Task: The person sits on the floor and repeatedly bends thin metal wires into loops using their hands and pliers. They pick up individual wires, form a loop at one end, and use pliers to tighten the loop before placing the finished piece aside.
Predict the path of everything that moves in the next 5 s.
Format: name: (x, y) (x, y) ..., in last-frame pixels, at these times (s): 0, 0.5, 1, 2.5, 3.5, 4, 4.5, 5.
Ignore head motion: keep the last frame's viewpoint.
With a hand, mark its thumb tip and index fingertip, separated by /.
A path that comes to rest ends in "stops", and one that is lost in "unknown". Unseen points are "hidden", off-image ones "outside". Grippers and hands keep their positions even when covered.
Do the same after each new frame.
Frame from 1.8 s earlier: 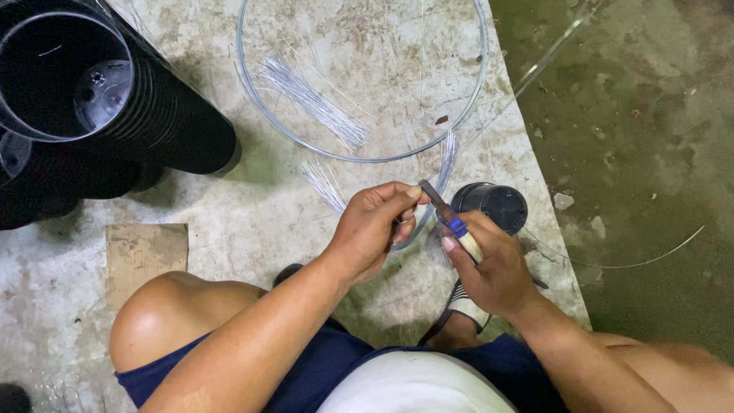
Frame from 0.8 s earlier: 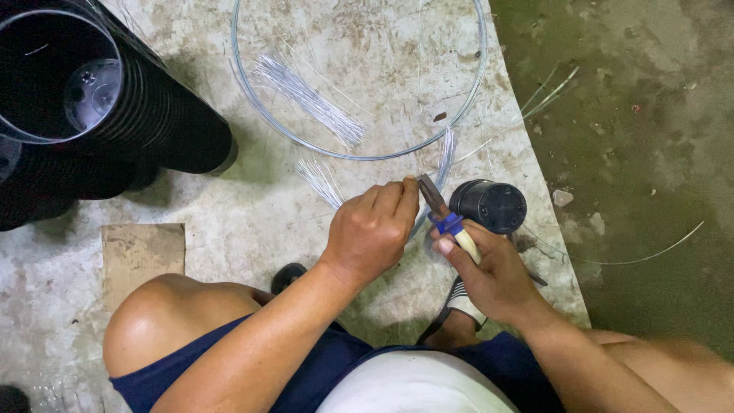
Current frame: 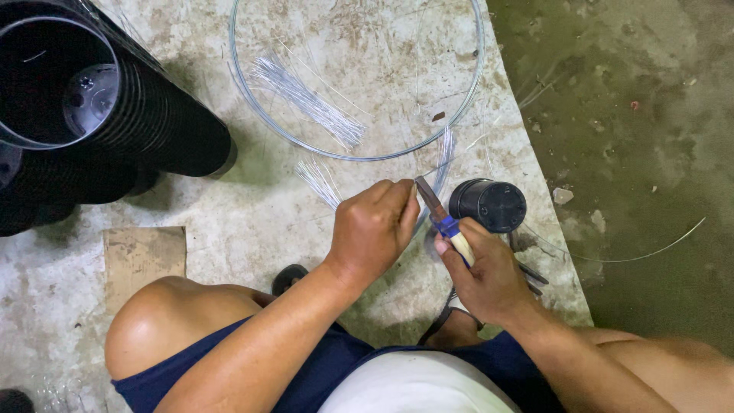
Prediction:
blue and cream handled pliers: (446, 224) (443, 223) (443, 223) (449, 232) (456, 237) (456, 230) (476, 217) (472, 216)
three-strand wire hanger: (484, 138) (481, 124) (487, 119) (516, 139) (505, 145) (487, 120) (493, 126) (488, 129)
left hand: (415, 195)/(412, 191) (411, 189)/(414, 195) (409, 188)/(417, 195) (412, 196)/(417, 175) (414, 202)/(420, 186) (404, 189)/(409, 182) stops
right hand: (440, 244)/(444, 248) (439, 241)/(442, 242) (437, 246)/(429, 238) (466, 252)/(442, 268) (477, 254)/(459, 271) (462, 248)/(443, 249) (464, 232)/(469, 231) (454, 239)/(459, 248)

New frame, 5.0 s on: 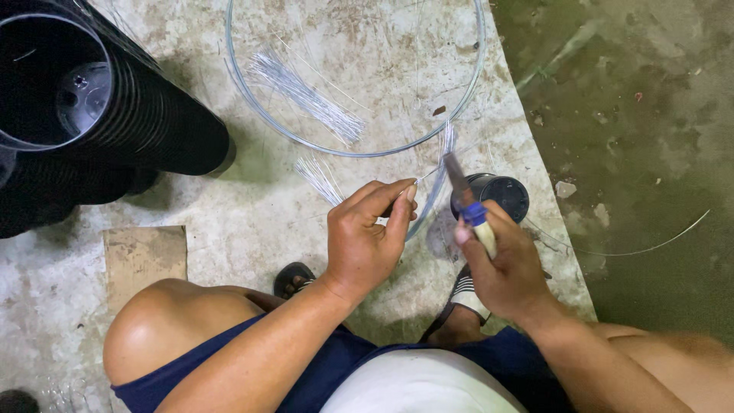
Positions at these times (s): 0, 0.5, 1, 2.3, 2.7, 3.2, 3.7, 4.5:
blue and cream handled pliers: (473, 211) (452, 225) (473, 221) (453, 232) (453, 227) (450, 230) stops
three-strand wire hanger: (487, 122) (496, 128) (509, 117) (499, 120) (507, 121) (498, 121) (488, 120) (487, 116)
left hand: (407, 195)/(412, 182) (403, 193)/(407, 178) (402, 192)/(405, 177) (410, 195)/(409, 187) (410, 193)/(411, 188) (409, 194)/(411, 190) (409, 192)/(411, 196) (409, 191)/(417, 199)
right hand: (454, 235)/(460, 244) (450, 239)/(451, 243) (460, 236)/(457, 234) (444, 250)/(445, 238) (444, 248)/(435, 239) (438, 251)/(432, 244) (437, 249)/(435, 236) (434, 249)/(433, 245)

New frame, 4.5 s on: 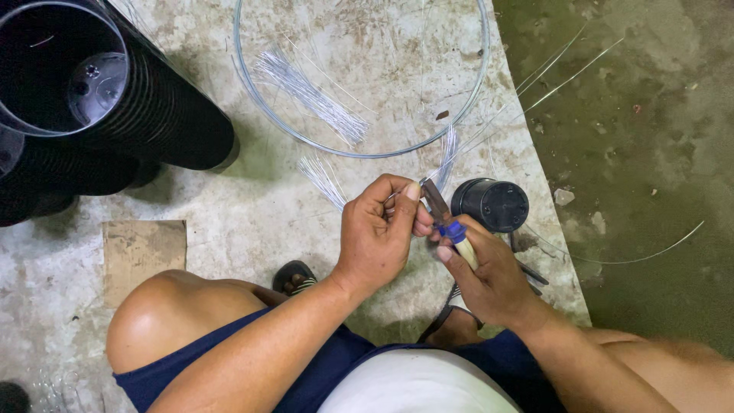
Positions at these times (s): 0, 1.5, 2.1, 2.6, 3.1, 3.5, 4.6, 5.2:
blue and cream handled pliers: (452, 229) (458, 229) (453, 230) (453, 230) (453, 229) (454, 230) (507, 199) (514, 202)
three-strand wire hanger: (495, 119) (509, 118) (501, 115) (502, 115) (513, 116) (519, 115) (516, 116) (548, 142)
left hand: (417, 191)/(424, 199) (419, 196)/(420, 196) (416, 192)/(418, 198) (415, 190)/(424, 200) (417, 187)/(425, 199) (415, 188)/(424, 202) (414, 192)/(423, 184) (439, 226)/(444, 229)
right hand: (440, 249)/(438, 245) (446, 248)/(437, 240) (438, 247)/(437, 236) (441, 244)/(441, 230) (438, 246)/(438, 240) (442, 242)/(440, 229) (493, 216)/(513, 209) (450, 213)/(440, 215)

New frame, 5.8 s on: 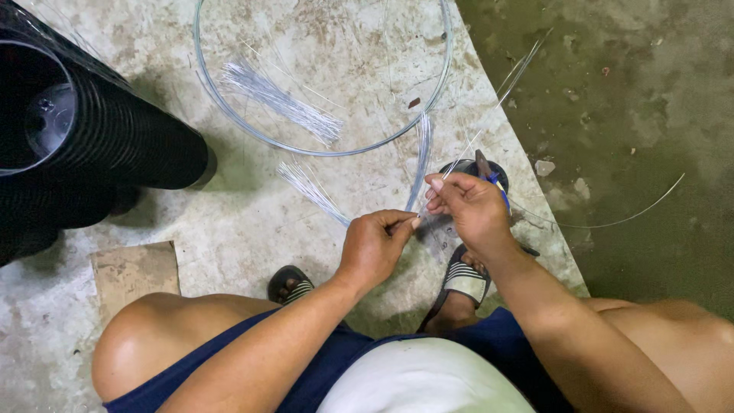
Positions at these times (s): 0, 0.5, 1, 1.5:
three-strand wire hanger: (476, 135) (390, 165) (316, 190) (307, 172)
left hand: (414, 224)/(414, 220) (398, 266)/(388, 265) (377, 250)/(376, 251) (358, 217)/(350, 216)
right hand: (437, 186)/(427, 184) (417, 198)/(415, 198) (412, 66)/(421, 59) (403, 243)/(397, 234)

